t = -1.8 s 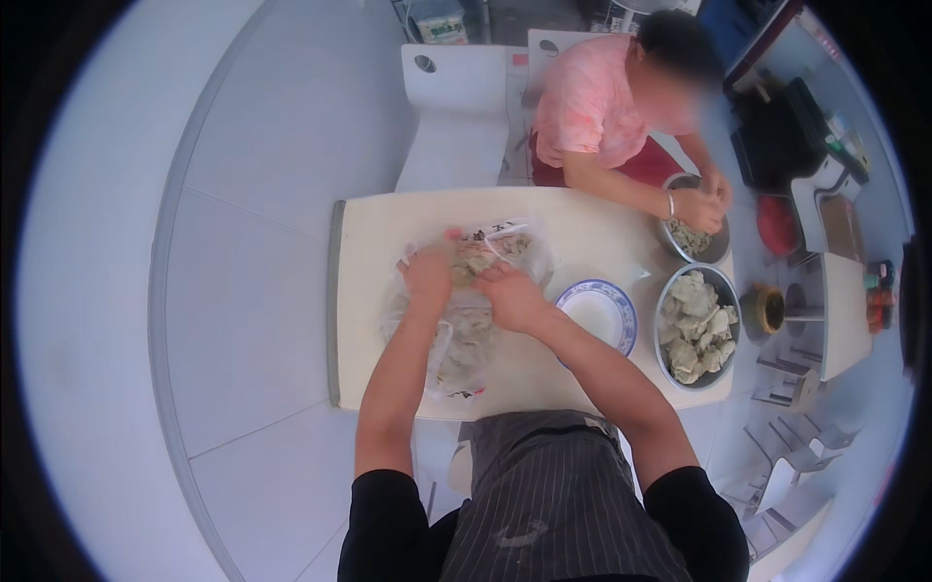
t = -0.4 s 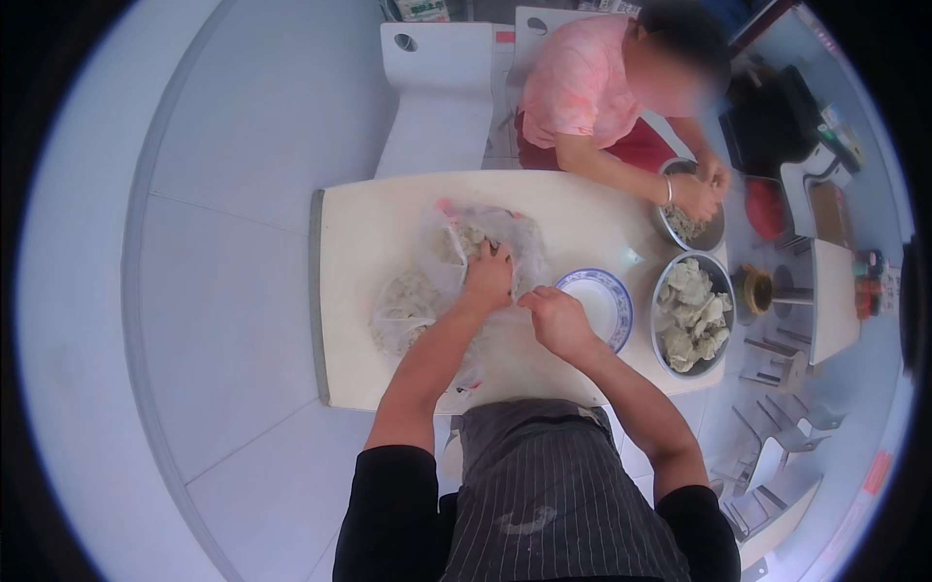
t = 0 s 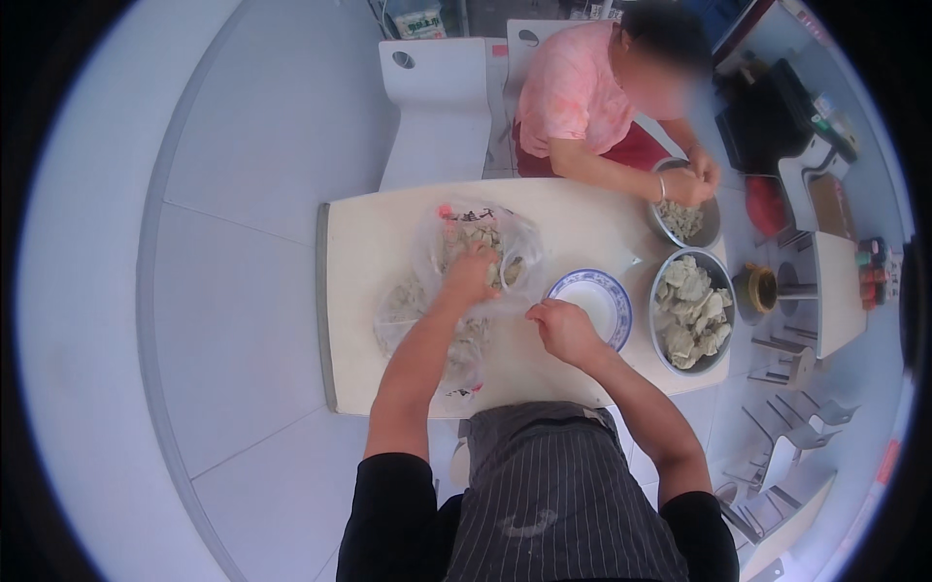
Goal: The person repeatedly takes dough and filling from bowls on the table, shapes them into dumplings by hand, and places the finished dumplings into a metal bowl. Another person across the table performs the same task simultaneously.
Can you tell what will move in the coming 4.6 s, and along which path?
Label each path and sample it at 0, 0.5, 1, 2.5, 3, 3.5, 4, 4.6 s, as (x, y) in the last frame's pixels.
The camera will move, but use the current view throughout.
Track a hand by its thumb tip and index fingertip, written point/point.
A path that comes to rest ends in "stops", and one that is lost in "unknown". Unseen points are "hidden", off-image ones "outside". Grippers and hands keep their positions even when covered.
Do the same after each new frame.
handful of pale green pickled vegetable slices: (475, 262) (470, 258) (565, 284) (601, 305) (593, 314) (596, 322) (599, 315) (615, 310)
left hand: (491, 292)/(490, 259) (462, 251)/(455, 239) (584, 296)/(564, 263) (617, 301)/(602, 290) (596, 312)/(592, 303) (606, 326)/(614, 314) (602, 319)/(606, 306) (595, 290)/(589, 278)
right hand: (546, 323)/(534, 318) (513, 285)/(512, 265) (584, 280)/(579, 260) (605, 299)/(592, 300) (591, 304)/(587, 311) (580, 301)/(573, 304) (591, 297)/(583, 304) (604, 286)/(595, 282)

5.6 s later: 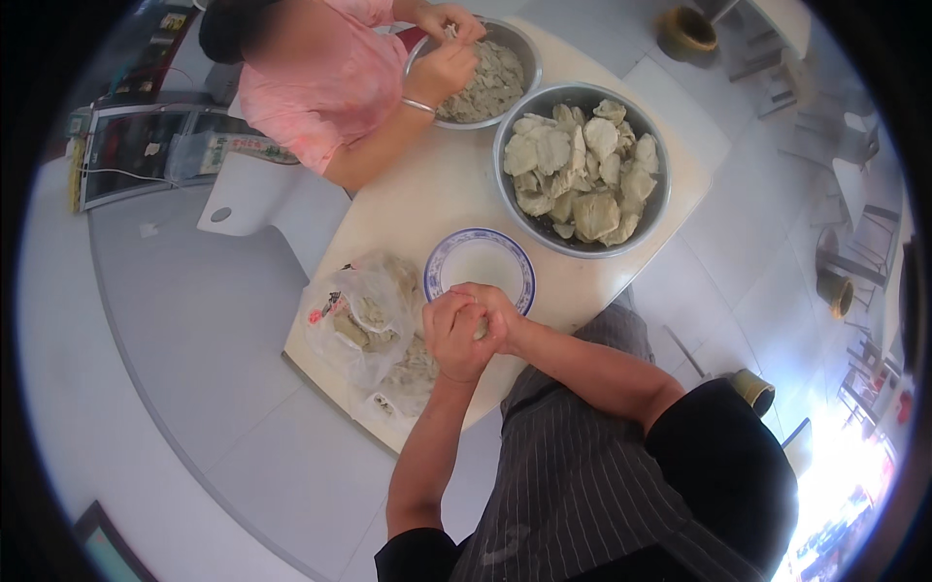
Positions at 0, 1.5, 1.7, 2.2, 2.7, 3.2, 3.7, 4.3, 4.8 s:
left hand: (491, 312)/(481, 310) (472, 284)/(471, 285) (476, 289)/(474, 289) (486, 320)/(482, 319) (498, 312)/(489, 309) (481, 292)/(478, 294) (475, 286)/(473, 293) stops
right hand: (455, 285)/(444, 297) (454, 285)/(446, 292) (449, 281)/(437, 290) (453, 269)/(426, 292) (456, 274)/(448, 294) (446, 286)/(441, 296) stops

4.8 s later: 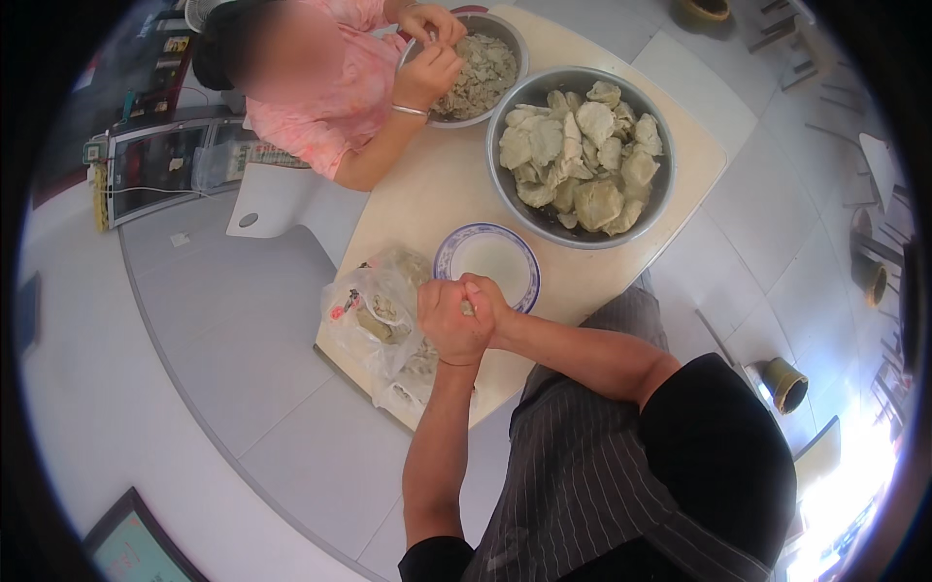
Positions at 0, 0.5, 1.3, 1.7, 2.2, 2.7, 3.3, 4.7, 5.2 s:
translucent plastic bag with red and black print: (377, 304) (377, 304) (377, 304) (377, 304) (377, 304) (377, 304) (377, 304) (390, 286) (390, 299)
handful of pale green pickled vegetable slices: (466, 307) (462, 308) (459, 307) (459, 306) (494, 237) (602, 155) hidden hidden hidden
left hand: (468, 284)/(466, 294) (463, 288)/(461, 297) (458, 290)/(455, 299) (457, 290)/(453, 301) (492, 219)/(490, 224) (531, 206)/(533, 195) (396, 311)/(392, 302) (414, 243)/(401, 239) (400, 278)/(379, 275)
right hand: (456, 279)/(449, 287) (455, 280)/(453, 289) (452, 274)/(443, 285) (456, 274)/(447, 285) (508, 210)/(497, 216) (606, 159)/(603, 141) (439, 309)/(425, 304) (427, 277)/(409, 244) (425, 277)/(410, 248)

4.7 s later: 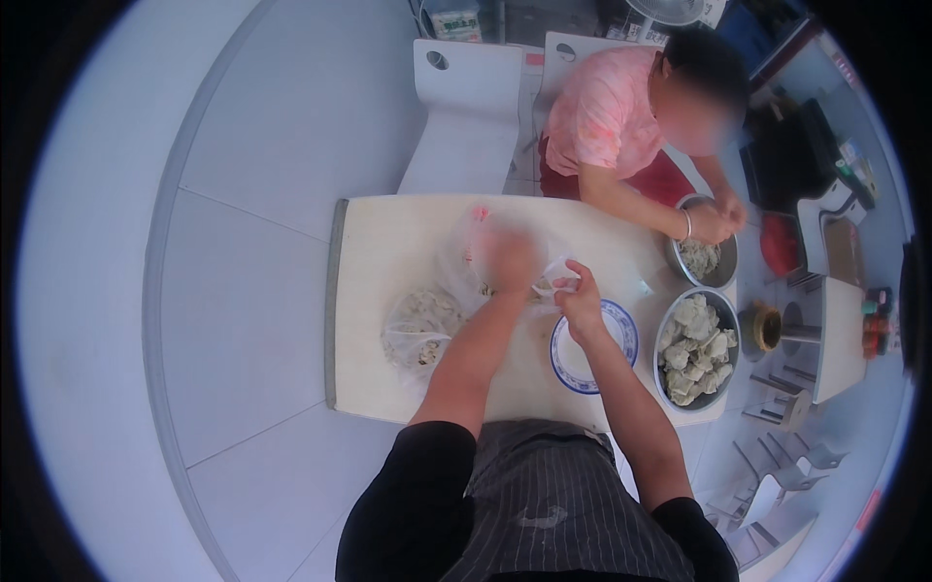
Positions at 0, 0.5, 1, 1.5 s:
left hand: (529, 255)/(524, 241) (499, 263)/(490, 240) (513, 266)/(516, 236) (489, 285)/(502, 249)

